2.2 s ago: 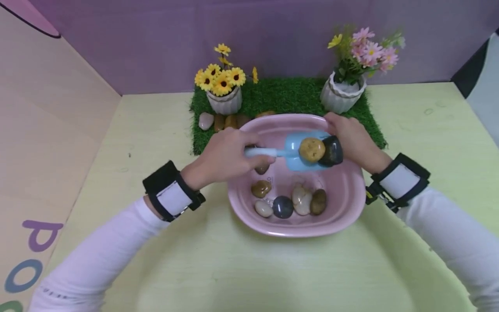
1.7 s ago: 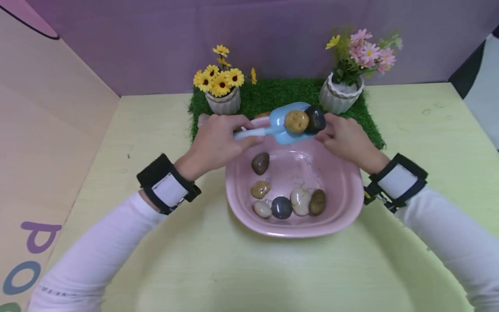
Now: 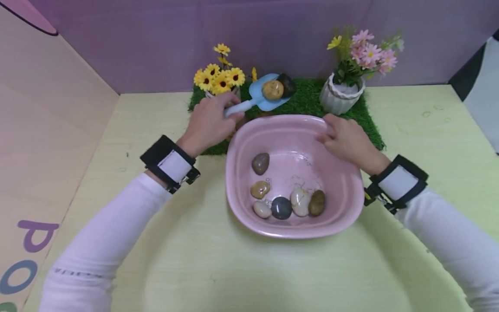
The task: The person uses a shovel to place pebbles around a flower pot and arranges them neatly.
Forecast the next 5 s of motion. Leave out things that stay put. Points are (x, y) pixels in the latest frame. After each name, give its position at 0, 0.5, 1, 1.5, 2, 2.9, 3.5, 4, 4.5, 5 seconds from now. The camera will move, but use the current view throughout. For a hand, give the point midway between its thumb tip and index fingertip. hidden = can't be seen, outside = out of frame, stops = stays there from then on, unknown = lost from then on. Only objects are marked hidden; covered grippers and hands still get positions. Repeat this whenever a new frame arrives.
light blue plastic shovel: (258, 98) (262, 98) (266, 96) (273, 100) (275, 106) (278, 108) (281, 107) (284, 106) (287, 105) (290, 107)
round golden pebble: (272, 90) (277, 89) (280, 89) (288, 95) (290, 109) (291, 112) (294, 112) (296, 112) (300, 111) (309, 114)
black pebble: (287, 85) (291, 85) (294, 85) (301, 91) (301, 103) (301, 108) (303, 109) (306, 108) (311, 109) hidden
left hand: (245, 110) (244, 107) (249, 105) (256, 105) (259, 111) (262, 111) (269, 109) (273, 109) stops

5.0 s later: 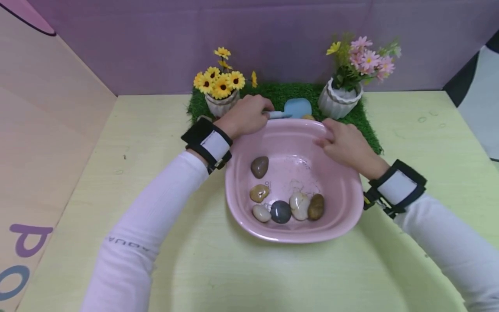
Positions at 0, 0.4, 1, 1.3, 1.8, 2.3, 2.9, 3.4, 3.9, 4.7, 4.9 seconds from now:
light blue plastic shovel: (289, 111) (290, 103) (290, 85) (282, 115) (267, 168) (274, 189) (279, 194) (288, 187) (289, 190) (292, 190) (294, 191)
large cream pebble: (299, 205) (299, 205) (299, 205) (299, 205) (299, 205) (299, 205) (303, 203) (310, 194) stops
oblong brown pebble: (316, 206) (316, 206) (316, 206) (316, 206) (316, 206) (316, 206) (316, 206) (318, 206) (316, 210) (326, 210) (325, 208)
left hand: (275, 111) (272, 103) (261, 89) (254, 105) (248, 150) (259, 180) (257, 193) (270, 181) (271, 182) (275, 182) (276, 181)

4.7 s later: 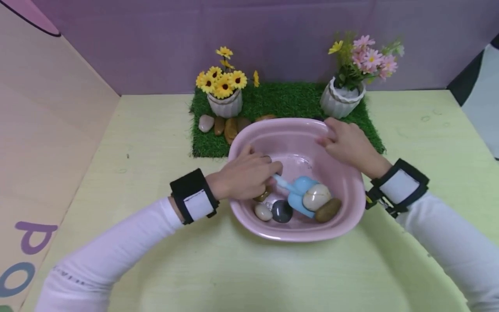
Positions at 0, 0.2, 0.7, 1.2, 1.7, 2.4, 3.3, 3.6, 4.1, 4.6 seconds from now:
light blue plastic shovel: (294, 190) (296, 190) (297, 189) (297, 183) (295, 175) (292, 147) (288, 114) (285, 109) (286, 111) (280, 104)
large cream pebble: (316, 197) (313, 196) (313, 197) (312, 189) (312, 181) (310, 151) (305, 111) (301, 103) (302, 107) (296, 99)
oblong brown pebble: (328, 210) (327, 208) (328, 209) (328, 201) (327, 193) (329, 159) (325, 108) (320, 98) (321, 104) (313, 93)
left hand: (277, 181) (278, 181) (280, 181) (278, 173) (273, 167) (272, 142) (270, 120) (269, 116) (269, 118) (259, 117)

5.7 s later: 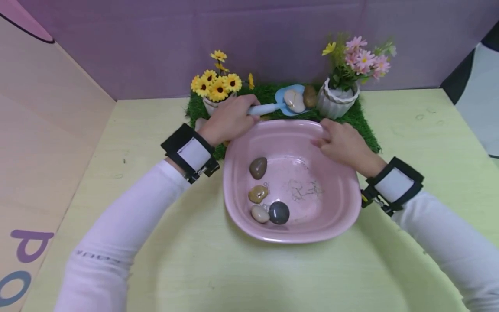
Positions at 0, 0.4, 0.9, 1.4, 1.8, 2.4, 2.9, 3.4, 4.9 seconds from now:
light blue plastic shovel: (279, 104) (280, 104) (284, 105) (289, 106) (289, 109) (292, 113) (292, 114) (292, 105) (258, 138)
large cream pebble: (294, 101) (295, 101) (299, 103) (303, 105) (303, 109) (314, 117) (322, 118) stops
oblong brown pebble: (310, 96) (311, 97) (313, 100) (317, 102) (317, 106) hidden hidden (356, 127) (356, 127)
left hand: (262, 114) (265, 112) (269, 111) (272, 111) (271, 112) (271, 118) (271, 118) (269, 112) (250, 118)

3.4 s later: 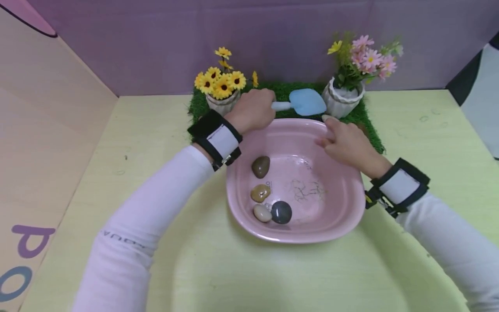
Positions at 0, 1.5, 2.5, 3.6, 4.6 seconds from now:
light blue plastic shovel: (296, 104) (262, 137) (264, 139) (263, 176) (286, 189)
dark brown teardrop pebble: (261, 166) (261, 166) (261, 175) (265, 205) (304, 206)
small amber pebble: (260, 192) (260, 192) (260, 192) (281, 204) (307, 169)
small cream pebble: (263, 213) (263, 213) (263, 213) (277, 218) (322, 210)
round dark gray pebble: (281, 212) (281, 212) (281, 212) (297, 212) (316, 189)
left hand: (273, 110) (255, 116) (265, 111) (258, 153) (272, 171)

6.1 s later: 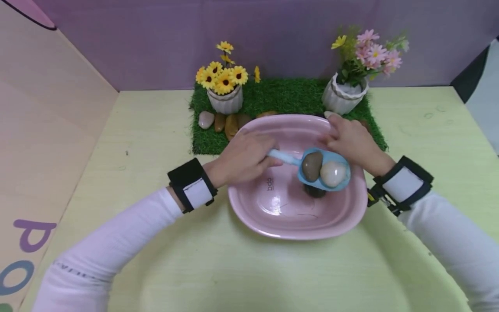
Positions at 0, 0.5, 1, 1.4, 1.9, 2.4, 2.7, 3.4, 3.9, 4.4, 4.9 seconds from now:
light blue plastic shovel: (300, 163) (300, 173) (298, 158) (291, 132) (277, 113) (260, 101) (254, 100) (243, 109) (238, 115) stops
dark brown teardrop pebble: (312, 166) (313, 177) (312, 161) (304, 132) (289, 110) (272, 96) (264, 94) (252, 104) (246, 110) stops
small cream pebble: (333, 174) (332, 189) (332, 174) (328, 140) (311, 112) (291, 91) (283, 90) (268, 99) (262, 106) (256, 106) (257, 105)
left hand: (280, 160) (281, 166) (277, 152) (270, 130) (256, 116) (245, 110) (240, 109) (228, 119) (224, 124) (224, 128) (227, 124)

